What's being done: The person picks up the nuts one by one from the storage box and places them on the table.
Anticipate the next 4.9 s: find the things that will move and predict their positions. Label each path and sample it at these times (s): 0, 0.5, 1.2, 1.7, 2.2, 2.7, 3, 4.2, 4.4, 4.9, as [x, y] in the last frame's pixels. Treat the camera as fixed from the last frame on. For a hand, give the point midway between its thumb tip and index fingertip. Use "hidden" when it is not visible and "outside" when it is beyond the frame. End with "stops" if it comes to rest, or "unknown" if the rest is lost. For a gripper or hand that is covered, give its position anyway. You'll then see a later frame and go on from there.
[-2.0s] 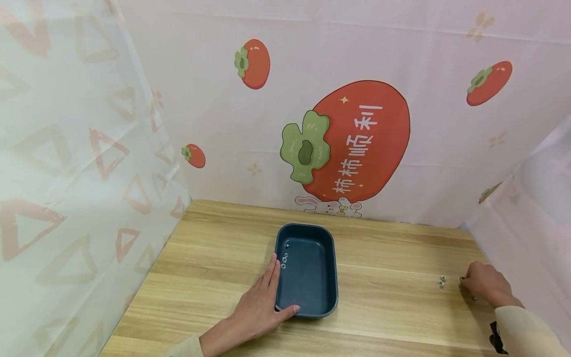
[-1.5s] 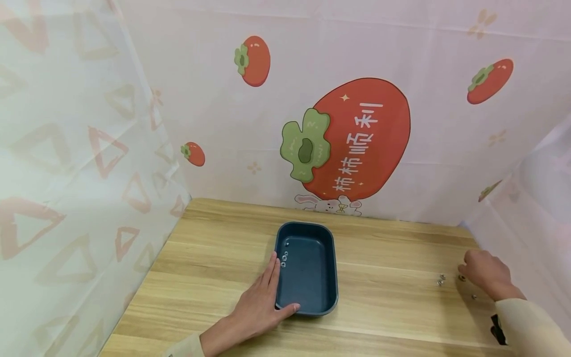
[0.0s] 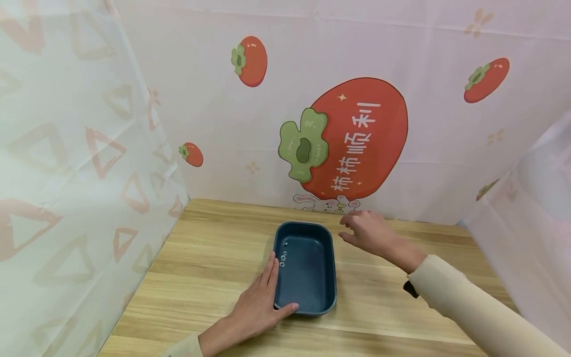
small silver hex nut: [282, 264] [282, 264] [282, 264] [282, 264] [282, 264] hidden hidden hidden [288, 256] [293, 245]
right hand: [337, 232] [313, 234] [291, 250] [281, 262] [279, 264] [277, 265] [276, 264] [281, 259] [283, 257] [289, 247]

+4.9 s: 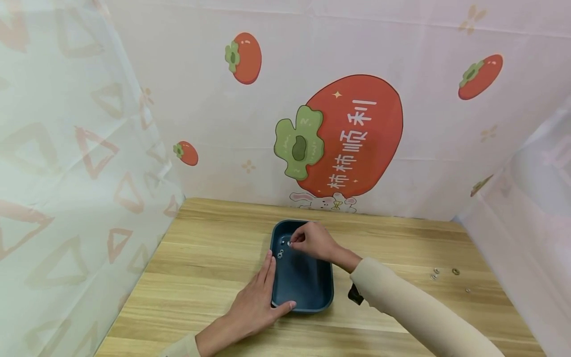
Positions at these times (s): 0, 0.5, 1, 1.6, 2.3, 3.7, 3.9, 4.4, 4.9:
small silver hex nut: [289, 244] [302, 230] [313, 228] [334, 231] [372, 235] [447, 254] [452, 259] [463, 265] [459, 277]
right hand: [285, 245] [298, 234] [309, 232] [331, 234] [368, 239] [443, 260] [449, 265] [461, 271] [459, 278]

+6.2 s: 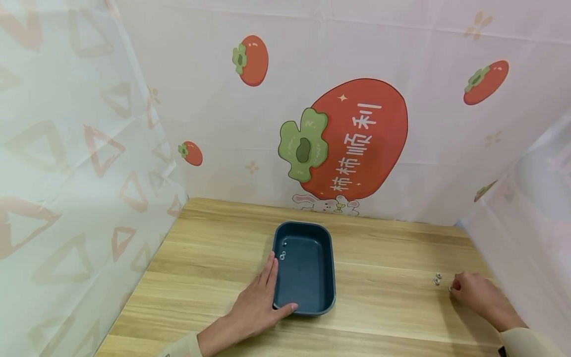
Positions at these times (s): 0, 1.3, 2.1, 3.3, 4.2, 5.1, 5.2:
right hand: [457, 291] [456, 285] [412, 254] [338, 233] [300, 239] [282, 257] [281, 258]

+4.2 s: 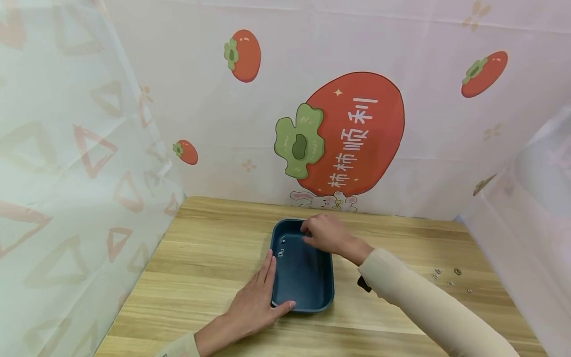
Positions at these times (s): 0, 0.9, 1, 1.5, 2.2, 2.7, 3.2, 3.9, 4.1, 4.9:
small silver hex nut: [280, 254] [280, 254] [280, 254] hidden hidden [287, 247] [293, 240] [298, 237] [301, 237] [322, 237]
right hand: [297, 237] [280, 255] [279, 256] [276, 256] [279, 255] [286, 248] [287, 245] [295, 238] [297, 239] [319, 240]

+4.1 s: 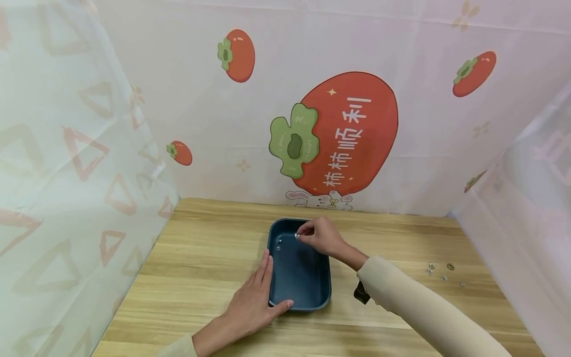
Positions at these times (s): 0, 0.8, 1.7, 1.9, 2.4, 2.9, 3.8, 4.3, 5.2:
small silver hex nut: [297, 236] [318, 236] [362, 241] [370, 244] [395, 251] [413, 258] [437, 273] [440, 281] [438, 284]
right hand: [293, 238] [315, 239] [357, 243] [368, 246] [392, 252] [411, 260] [437, 277] [440, 284] [439, 288]

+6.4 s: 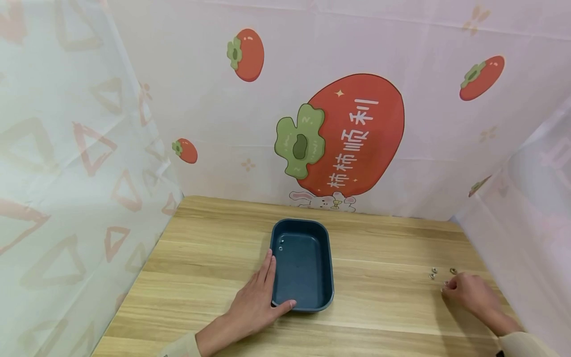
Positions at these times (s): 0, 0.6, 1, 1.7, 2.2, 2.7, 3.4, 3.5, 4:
right hand: [448, 296] [433, 276] [411, 264] [374, 250] [350, 240] [324, 234] [295, 229] [292, 230] [283, 241]

